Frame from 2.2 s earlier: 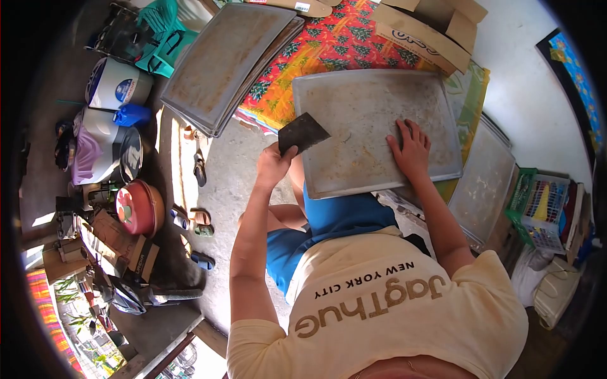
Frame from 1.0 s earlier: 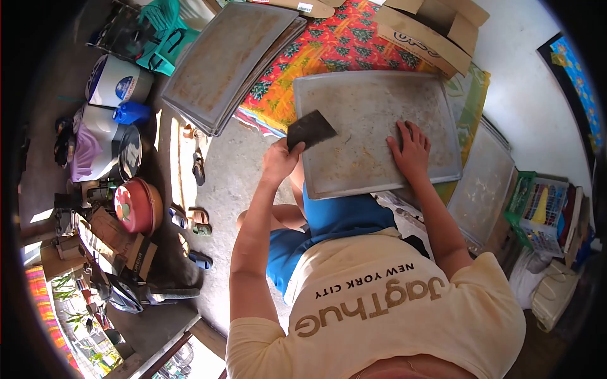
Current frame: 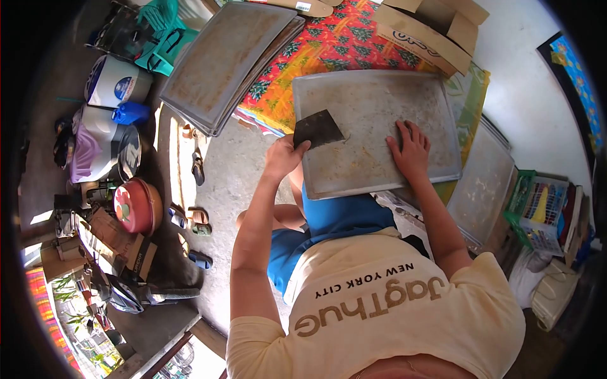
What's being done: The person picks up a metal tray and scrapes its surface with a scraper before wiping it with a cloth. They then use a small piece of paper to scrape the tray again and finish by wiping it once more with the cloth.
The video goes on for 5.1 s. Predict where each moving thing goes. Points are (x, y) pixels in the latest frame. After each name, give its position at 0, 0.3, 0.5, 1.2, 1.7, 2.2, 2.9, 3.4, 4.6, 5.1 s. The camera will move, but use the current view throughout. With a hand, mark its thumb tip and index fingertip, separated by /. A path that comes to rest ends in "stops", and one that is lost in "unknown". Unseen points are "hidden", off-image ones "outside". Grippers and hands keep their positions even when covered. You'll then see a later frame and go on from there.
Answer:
black flat scraper: (318, 130) (314, 124) (315, 124) (322, 125) (321, 120) (332, 138) (334, 141) (331, 133) (346, 135) (345, 126)
left hand: (307, 142)/(299, 143) (307, 140)/(298, 141) (307, 140)/(298, 139) (312, 139)/(299, 140) (313, 135)/(304, 138) (321, 150)/(313, 149) (323, 153)/(313, 152) (323, 148)/(315, 147) (334, 145)/(323, 146) (333, 142)/(323, 142)

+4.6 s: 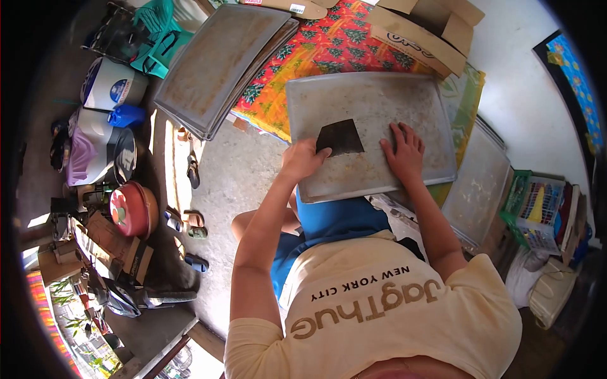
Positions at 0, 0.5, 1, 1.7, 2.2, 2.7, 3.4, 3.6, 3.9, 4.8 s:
black flat scraper: (340, 138) (339, 130) (337, 126) (343, 129) (333, 134) (332, 137) (317, 120) (316, 115) (329, 121) (332, 111)
left hand: (327, 148)/(317, 150) (326, 145)/(317, 146) (328, 143)/(317, 146) (332, 140)/(320, 144) (325, 150)/(314, 153) (321, 149)/(312, 150) (313, 138)/(303, 144) (312, 132)/(304, 137) (322, 137)/(313, 138) (324, 125)/(316, 128)

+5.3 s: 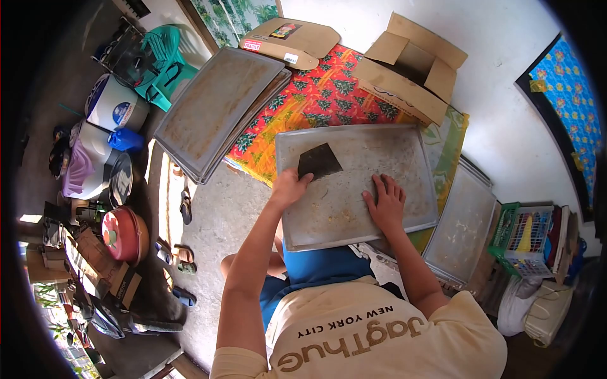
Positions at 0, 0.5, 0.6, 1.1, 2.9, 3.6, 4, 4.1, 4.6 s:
black flat scraper: (320, 162) (324, 165) (323, 163) (324, 161) (334, 160) (336, 157) (339, 159) (336, 156) (297, 156)
left hand: (313, 177)/(301, 182) (314, 177)/(302, 180) (315, 178)/(303, 180) (317, 176)/(305, 180) (326, 174)/(311, 177) (331, 171)/(318, 173) (331, 170)/(317, 172) (328, 169)/(316, 167) (290, 168)/(278, 173)

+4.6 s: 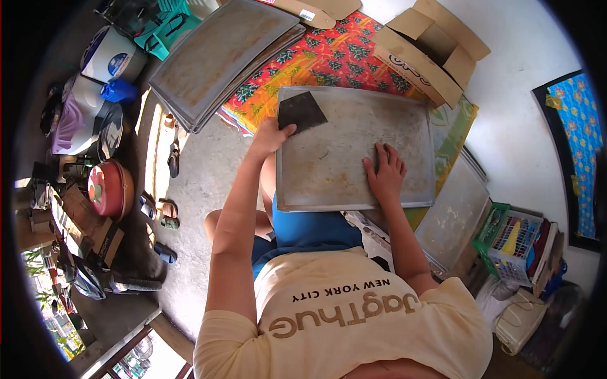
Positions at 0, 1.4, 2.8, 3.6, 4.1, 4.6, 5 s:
black flat scraper: (301, 112) (269, 155) (349, 163) (383, 141) (380, 150) (397, 152) (404, 155)
left hand: (292, 124)/(278, 127) (266, 173)/(259, 178) (324, 197)/(329, 175) (292, 182)/(286, 170) stops
right hand: (367, 161)/(380, 145) (366, 161)/(379, 146) (361, 168)/(371, 150) (379, 142)/(385, 131) (375, 153)/(383, 142) (390, 157)/(398, 147) (396, 159)/(404, 152)

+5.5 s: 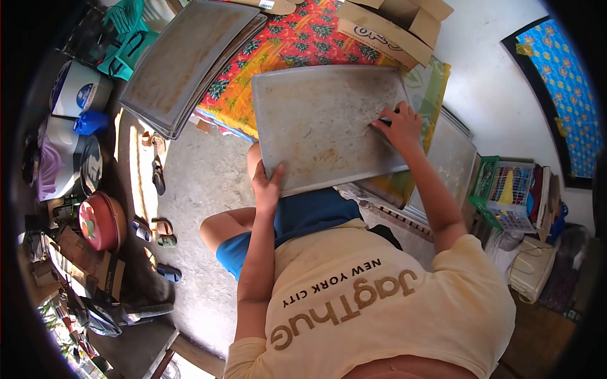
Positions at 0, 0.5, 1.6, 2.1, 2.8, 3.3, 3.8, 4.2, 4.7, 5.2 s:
black flat scraper: (386, 121) (382, 125) (382, 106) (369, 141) (370, 138) (368, 139) (364, 138) (367, 131) (345, 147) (311, 154)
right hand: (376, 124)/(383, 118) (374, 127)/(381, 120) (370, 111)/(377, 105) (360, 142)/(367, 136) (360, 142)/(367, 137) (358, 143)/(366, 138) (355, 143)/(362, 136) (358, 134)/(365, 129) (338, 149)/(344, 141) (304, 164)/(308, 153)

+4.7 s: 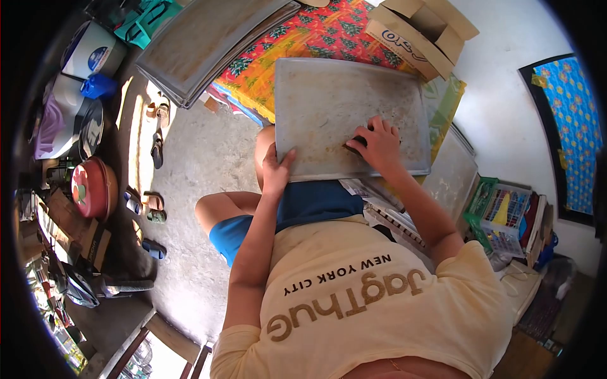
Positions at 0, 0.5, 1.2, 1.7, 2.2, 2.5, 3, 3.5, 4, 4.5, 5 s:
black flat scraper: (359, 142) (327, 143) (323, 151) (323, 153) (313, 154) (306, 146) (299, 159) (377, 117) (379, 100) (349, 79) (316, 72)
left hand: (294, 150)/(289, 141) (286, 147)/(290, 145) (287, 148)/(289, 144) (287, 148)/(288, 146) (287, 148)/(289, 144) (276, 145)/(285, 144) (277, 145)/(286, 143) (278, 146)/(283, 141) (284, 146)/(285, 140) stops
right hand: (353, 143)/(360, 136) (318, 151)/(324, 141) (315, 159)/(321, 149) (315, 160)/(322, 149) (304, 161)/(310, 149) (297, 156)/(304, 144) (292, 170)/(297, 157) (360, 97)/(372, 92) (360, 80)/(371, 75) (326, 78)/(335, 68) (296, 77)/(302, 64)

